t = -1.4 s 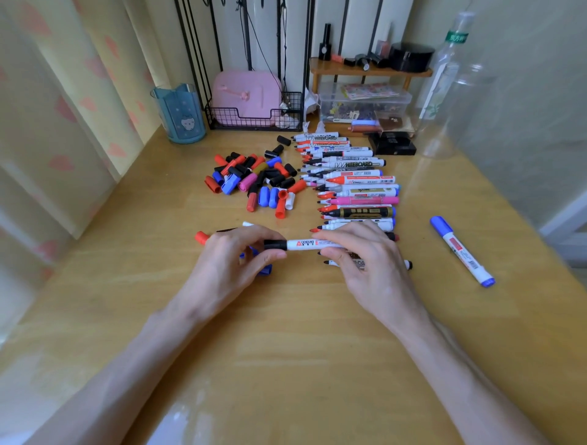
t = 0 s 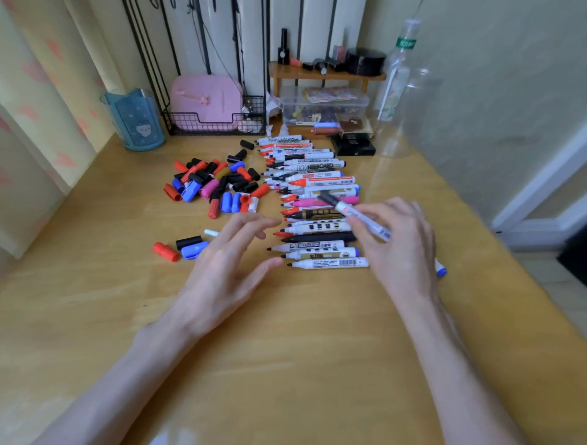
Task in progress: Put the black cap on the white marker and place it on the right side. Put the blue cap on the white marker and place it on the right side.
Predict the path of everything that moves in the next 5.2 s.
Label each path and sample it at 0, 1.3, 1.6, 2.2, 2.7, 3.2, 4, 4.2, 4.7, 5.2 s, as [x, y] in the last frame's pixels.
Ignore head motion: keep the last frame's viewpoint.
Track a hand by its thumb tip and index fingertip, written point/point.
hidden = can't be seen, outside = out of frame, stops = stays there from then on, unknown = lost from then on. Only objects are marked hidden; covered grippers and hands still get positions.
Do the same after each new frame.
white marker with black cap: [356, 217] [408, 242] [392, 255] stops
white marker with barcode and black end: [330, 263] [330, 263] [325, 263] [317, 262] [303, 244] [292, 249] [283, 257] [282, 255] [290, 241] [300, 232]
long black marker cap: [189, 242] [189, 242] [189, 242] [189, 242] [189, 222] [228, 244] [235, 259] [234, 255] [193, 239] hidden
left hand: [280, 260]/[279, 223] [267, 248]/[277, 234] [235, 236]/[245, 223] [178, 237]/[188, 228] [178, 230]/[179, 222] [220, 253]/[226, 240] [242, 262]/[246, 253] [240, 258]/[246, 250] [192, 237]/[195, 235] [199, 197]/[213, 192]
right hand: [353, 217]/[357, 212] [385, 231]/[389, 213] [321, 269]/[329, 264] [302, 267]/[305, 257] [295, 246]/[296, 240] [283, 254]/[282, 242] [275, 263]/[272, 247] [272, 262]/[269, 246] [285, 246]/[285, 234] [299, 236]/[297, 220]

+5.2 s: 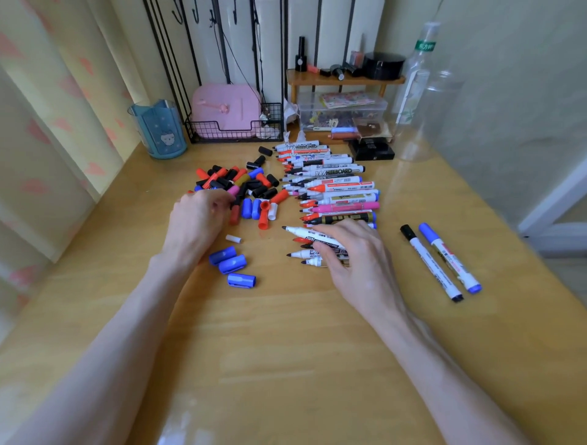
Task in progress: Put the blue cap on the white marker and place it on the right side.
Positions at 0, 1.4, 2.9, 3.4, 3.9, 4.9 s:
white marker with barcode and black end: [319, 238] [316, 235] [299, 257] [371, 230] [413, 252] [407, 267]
short black marker cap: hidden [240, 216] [266, 257] [349, 207] [398, 234] [383, 237]
left hand: [221, 204]/[234, 199] [239, 225]/[238, 216] [269, 262]/[273, 256] [272, 257]/[275, 234] [276, 263]/[281, 241] [248, 288]/[245, 275]
right hand: [319, 242]/[317, 226] [315, 240]/[314, 223] [304, 259]/[298, 244] [367, 231]/[371, 229] [405, 248]/[408, 237] [321, 270]/[327, 258]

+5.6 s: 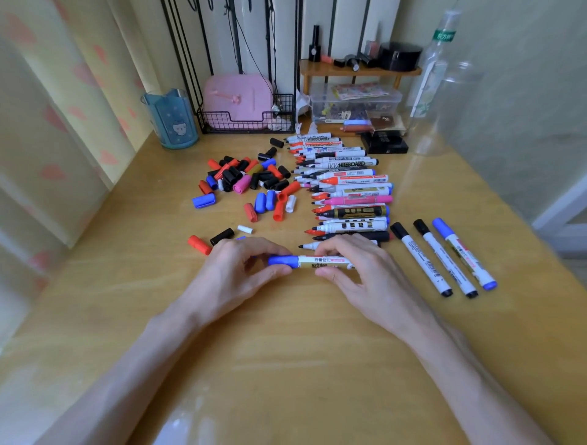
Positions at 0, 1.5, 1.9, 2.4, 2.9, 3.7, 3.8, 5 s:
white marker with gold label and blue end: [326, 261] [326, 243] [323, 245] [321, 249] [320, 250] [315, 249] [308, 246] [322, 235]
blue marker cap: [283, 261] [255, 273] stops
blue marker cap: hidden [244, 253] [246, 248] [273, 249] [277, 249] [272, 243] [264, 242] [244, 262]
left hand: [289, 269]/[290, 257] [259, 262]/[254, 244] [248, 258]/[245, 245] [277, 260]/[279, 247] [281, 254]/[284, 245] [271, 247]/[278, 240] [262, 246]/[269, 240] [229, 252]/[230, 238]
right hand: [317, 269]/[319, 257] [326, 251]/[323, 238] [323, 251]/[320, 238] [316, 255]/[312, 240] [313, 254]/[310, 239] [307, 252]/[303, 236] [302, 251]/[299, 235] [328, 243]/[322, 224]

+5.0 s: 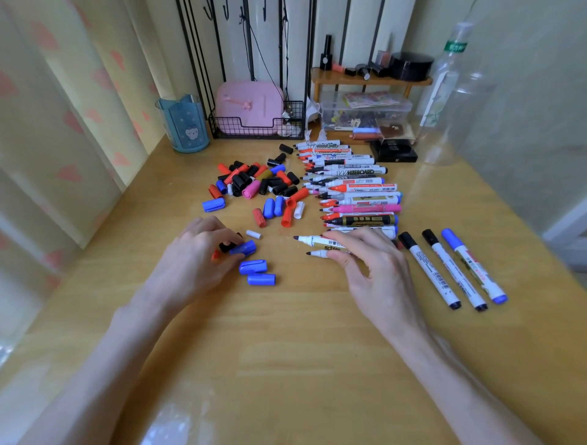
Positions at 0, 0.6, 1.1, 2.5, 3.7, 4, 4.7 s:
white marker with gold label and blue end: [330, 242] [321, 256] [322, 260] [325, 249] [331, 243] [327, 253] [319, 265]
blue marker cap: [242, 249] [281, 255] [284, 259] [241, 248] hidden hidden hidden
blue marker cap with clip: [214, 205] [214, 205] [214, 205] [214, 205] [267, 237] [276, 250] [281, 263]
left hand: [237, 257]/[239, 243] [279, 263]/[283, 252] [283, 263]/[291, 256] [241, 255]/[246, 243] [263, 243]/[267, 231] [272, 259]/[274, 246] [279, 268]/[286, 263]
right hand: [336, 251]/[331, 232] [319, 262]/[312, 243] [323, 264]/[316, 246] [332, 256]/[325, 237] [329, 250]/[326, 232] [320, 258]/[316, 240] [319, 268]/[312, 251]

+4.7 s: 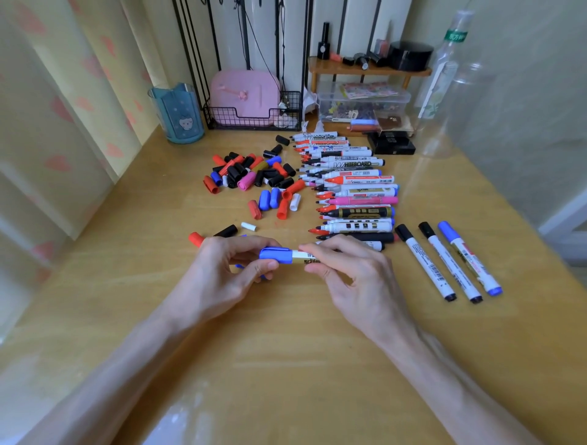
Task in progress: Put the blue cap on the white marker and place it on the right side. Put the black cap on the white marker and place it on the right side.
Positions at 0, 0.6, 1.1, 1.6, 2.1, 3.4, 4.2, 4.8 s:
white marker with black cap: [450, 262] [450, 262] [450, 262] [462, 247] [456, 241] [462, 262] stops
long black marker cap: [226, 232] [226, 232] [226, 232] [226, 232] [226, 232] hidden [235, 216] [276, 243]
short black marker cap: [404, 232] [404, 232] [404, 232] [421, 233] stops
white marker with gold label and blue end: [314, 257] [396, 227] [434, 247] [445, 249] [443, 248] [449, 260] stops
blue marker cap with clip: [276, 255] [375, 202] [420, 230] [433, 229] stops
all-white marker with black tip: [369, 245] [369, 245] [369, 245] [369, 245] [369, 245] [345, 265] [333, 253] [334, 247]
left hand: [274, 260]/[281, 255] [298, 257]/[303, 227] [322, 259]/[330, 246] [313, 257]/[323, 248] [306, 257]/[319, 248] [246, 225]/[261, 214] [229, 221]/[231, 215] [276, 250]/[279, 235]
right hand: [314, 260]/[307, 243] [385, 233]/[394, 228] [409, 247]/[433, 225] [428, 250]/[441, 223] [408, 249]/[437, 214] [342, 267]/[347, 255] [328, 254]/[336, 249] [332, 251]/[337, 241]

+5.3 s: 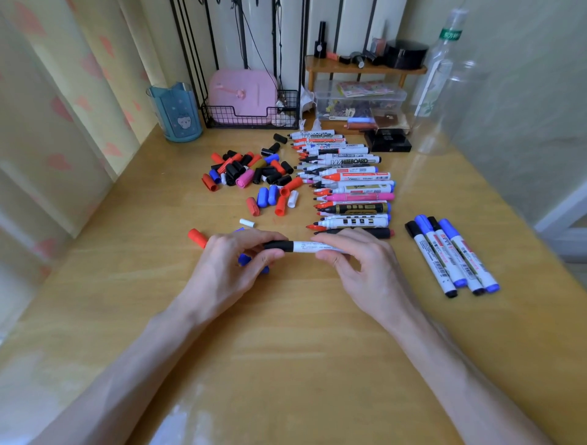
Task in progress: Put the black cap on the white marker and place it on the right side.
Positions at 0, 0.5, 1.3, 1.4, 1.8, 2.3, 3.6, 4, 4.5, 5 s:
long black marker cap: [278, 246] [253, 234] [249, 244] stops
all-white marker with black tip: [319, 247] [323, 236] [326, 228] [328, 227] [330, 226] [325, 230] [311, 244] [318, 237] stops
black marker cap: hidden hidden hidden [234, 169] [229, 179] [249, 225] [269, 243] [232, 232] [228, 246] [228, 246]
left hand: [281, 248]/[286, 240] [254, 238]/[259, 229] [222, 181]/[231, 157] [224, 178]/[232, 158] [236, 184]/[226, 175] [254, 236]/[257, 224] [272, 251]/[280, 237] [234, 238]/[241, 225] [201, 206]/[216, 202] [236, 183]/[231, 175]
right hand: [321, 251]/[317, 237] [329, 241]/[326, 232] [330, 235]/[328, 224] [331, 233]/[329, 222] [332, 231]/[332, 222] [329, 235]/[325, 223] [311, 249]/[307, 238] [322, 242]/[319, 231] stops

